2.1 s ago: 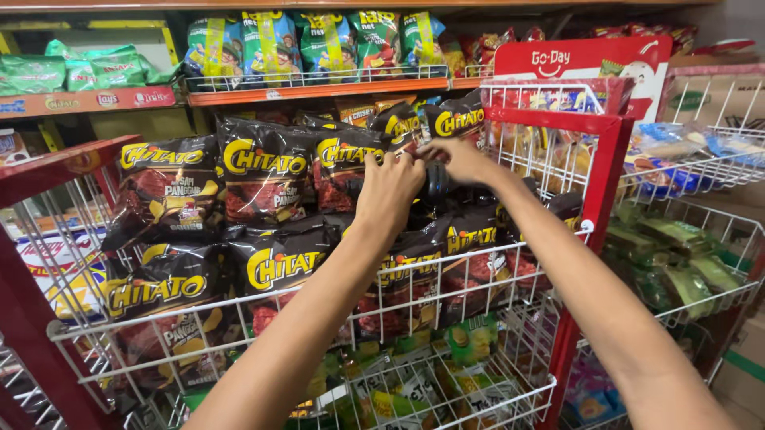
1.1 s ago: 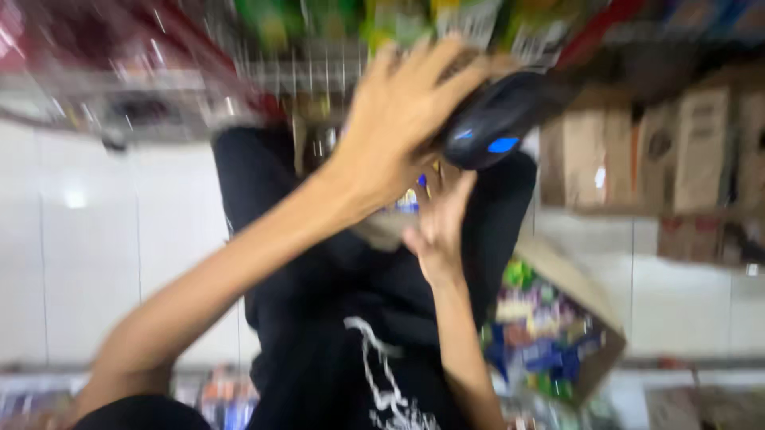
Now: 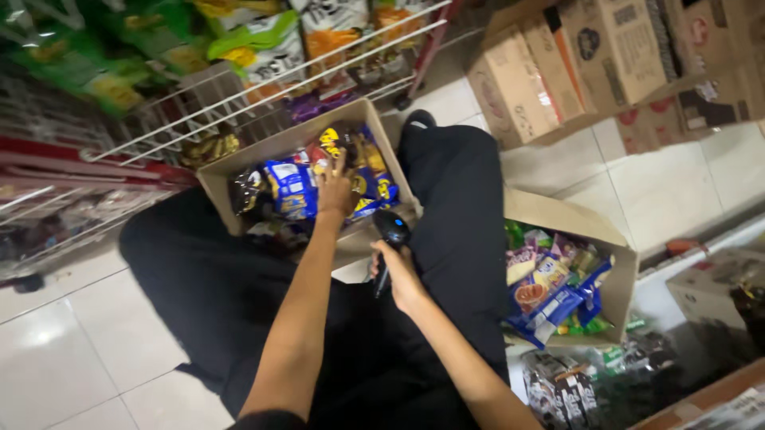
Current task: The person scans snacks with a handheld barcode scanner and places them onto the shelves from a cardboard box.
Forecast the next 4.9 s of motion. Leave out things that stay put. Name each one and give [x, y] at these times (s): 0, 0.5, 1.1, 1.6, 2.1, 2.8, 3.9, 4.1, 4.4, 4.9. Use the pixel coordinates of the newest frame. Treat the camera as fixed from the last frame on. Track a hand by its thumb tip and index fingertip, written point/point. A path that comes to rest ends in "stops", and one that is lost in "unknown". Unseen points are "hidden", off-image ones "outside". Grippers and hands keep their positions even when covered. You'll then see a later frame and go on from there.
black handheld barcode scanner: [390, 236] [382, 236] [391, 236] [382, 250] [369, 257] [366, 246] [355, 254] [357, 251] [386, 243] [395, 243]
dark brown Chitato chip bag: [329, 149] [329, 145] [336, 152] [306, 162] [299, 175] [302, 194] [283, 195] [285, 195] [304, 214] [339, 231]
left hand: [358, 195]/[356, 165] [360, 183]/[360, 157] [336, 195]/[321, 147] [288, 165]/[265, 121] [280, 161]/[254, 119] [269, 165]/[267, 162] [262, 168]/[259, 159] [262, 169]/[259, 161] [279, 186]/[265, 173] [334, 230]/[331, 196]
right hand: [375, 244]/[380, 254] [366, 245]/[369, 253] [368, 247]/[374, 246] [357, 260]/[363, 264] [348, 265]/[357, 270] [349, 263]/[355, 271] [341, 268]/[348, 272] [342, 266]/[353, 277] [360, 255]/[363, 248] [357, 260]/[378, 245]

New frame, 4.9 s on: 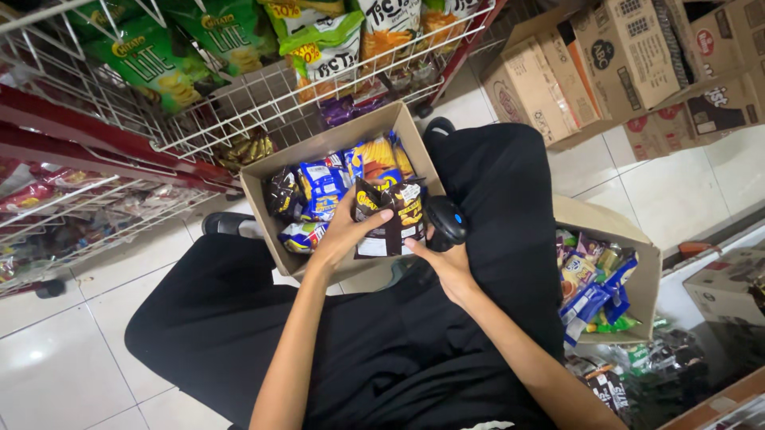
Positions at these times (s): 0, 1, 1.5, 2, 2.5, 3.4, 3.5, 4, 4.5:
black handheld barcode scanner: [443, 225] [487, 177] outside hidden hidden hidden hidden hidden hidden
dark brown Chitato chip bag: [390, 217] [392, 168] hidden hidden hidden hidden hidden hidden hidden
left hand: [389, 214]/[380, 184] [364, 213]/[308, 158] unknown
right hand: [409, 244]/[427, 229] [427, 204]/[452, 195] outside unknown

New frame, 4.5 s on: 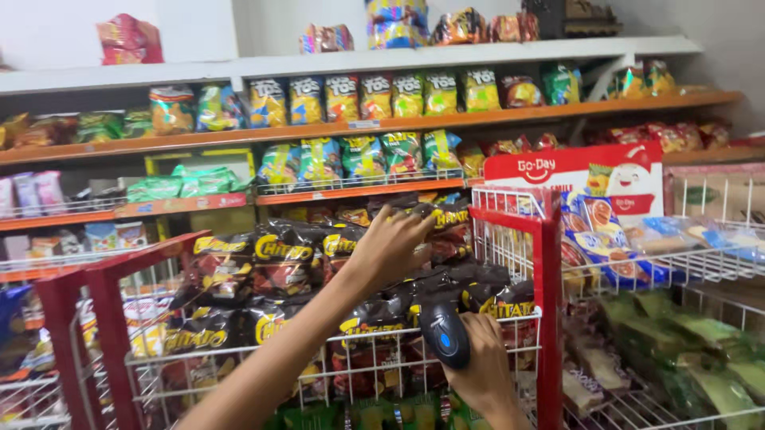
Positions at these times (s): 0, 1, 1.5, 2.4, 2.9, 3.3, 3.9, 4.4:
black handheld barcode scanner: [445, 334] outside outside outside outside outside outside outside
left hand: [432, 251]/[433, 219] outside outside outside outside outside outside outside
right hand: [441, 343]/[447, 328] outside outside outside outside outside outside outside

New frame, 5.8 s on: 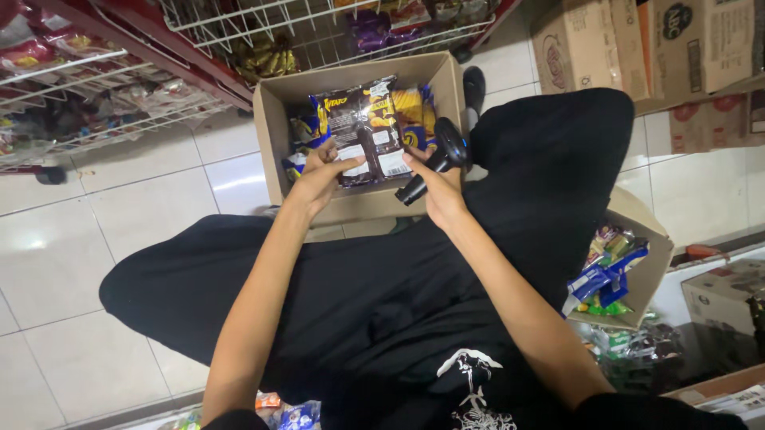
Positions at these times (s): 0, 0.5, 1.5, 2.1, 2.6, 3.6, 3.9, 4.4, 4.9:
black handheld barcode scanner: [443, 150] [434, 159] [419, 171] [538, 159] outside hidden hidden hidden hidden
dark brown Chitato chip bag: [362, 133] [314, 108] [353, 144] [435, 160] outside hidden hidden hidden hidden
left hand: [360, 161]/[344, 135] [333, 121]/[313, 107] [352, 154]/[340, 137] [425, 192]/[392, 140] outside unknown
right hand: [406, 161]/[424, 148] [407, 172]/[419, 163] [385, 190]/[404, 182] [459, 187]/[478, 143] [720, 63]/outside unknown

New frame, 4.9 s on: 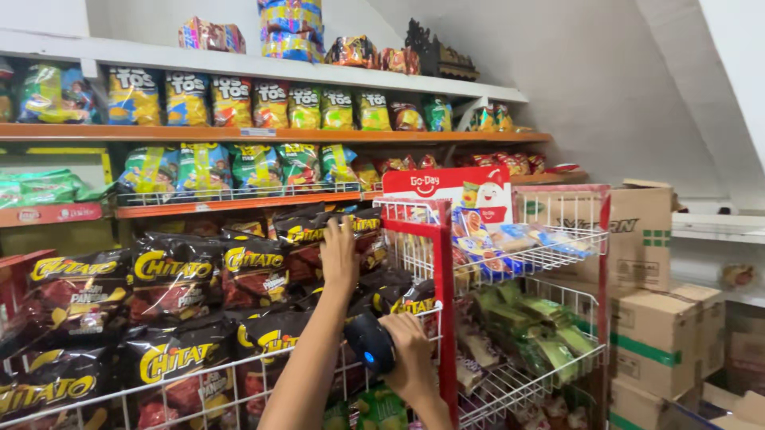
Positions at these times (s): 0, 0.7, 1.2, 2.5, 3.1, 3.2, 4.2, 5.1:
black handheld barcode scanner: [369, 343] [373, 357] [373, 354] [371, 356] [367, 365] [367, 394] outside outside
dark brown Chitato chip bag: [366, 239] [364, 241] [365, 242] [365, 244] [360, 268] [360, 268] hidden hidden
left hand: [355, 254]/[340, 218] [368, 267]/[363, 257] [373, 275]/[365, 265] [369, 259]/[363, 252] outside/[415, 425] outside outside outside
right hand: [377, 346]/[378, 326] [381, 350]/[379, 333] [382, 348]/[381, 328] [372, 363]/[381, 332] [376, 376]/[380, 339] [403, 403]/[368, 367] outside outside

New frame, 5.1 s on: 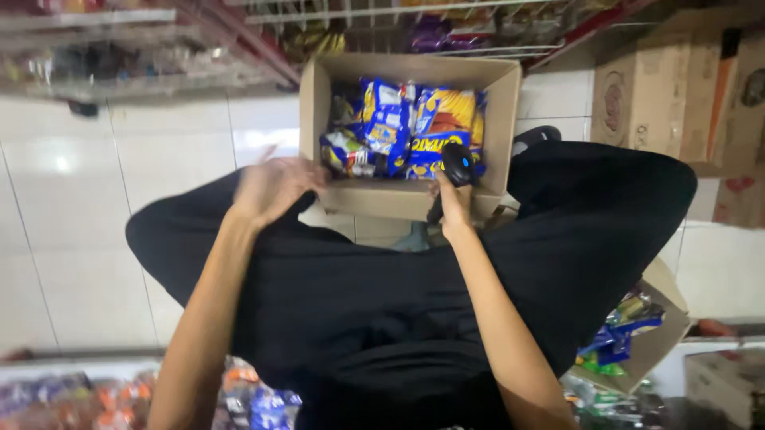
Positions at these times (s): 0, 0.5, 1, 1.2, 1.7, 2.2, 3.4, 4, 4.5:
black handheld barcode scanner: [455, 170] [451, 169] [439, 163] [431, 178] [410, 159] [408, 170] [467, 160] [437, 293] outside
open cardboard box of chip bags: [409, 137] [417, 138] [386, 137] [373, 156] [381, 133] [386, 141] [359, 186] [343, 170] [350, 224]
left hand: [274, 144]/[307, 174] [325, 177]/[321, 187] [325, 179]/[327, 172] [318, 166]/[316, 168] [328, 164]/[327, 144] [321, 157]/[334, 149] [275, 220]/[274, 215] [275, 204]/[262, 202] [290, 279]/[300, 254]
right hand: [439, 175]/[442, 176] [434, 172]/[436, 177] [417, 166]/[424, 161] [413, 181]/[423, 169] [396, 170]/[402, 174] [396, 178]/[401, 183] [450, 170]/[457, 166] [399, 296]/[410, 278] [472, 411]/[485, 410]

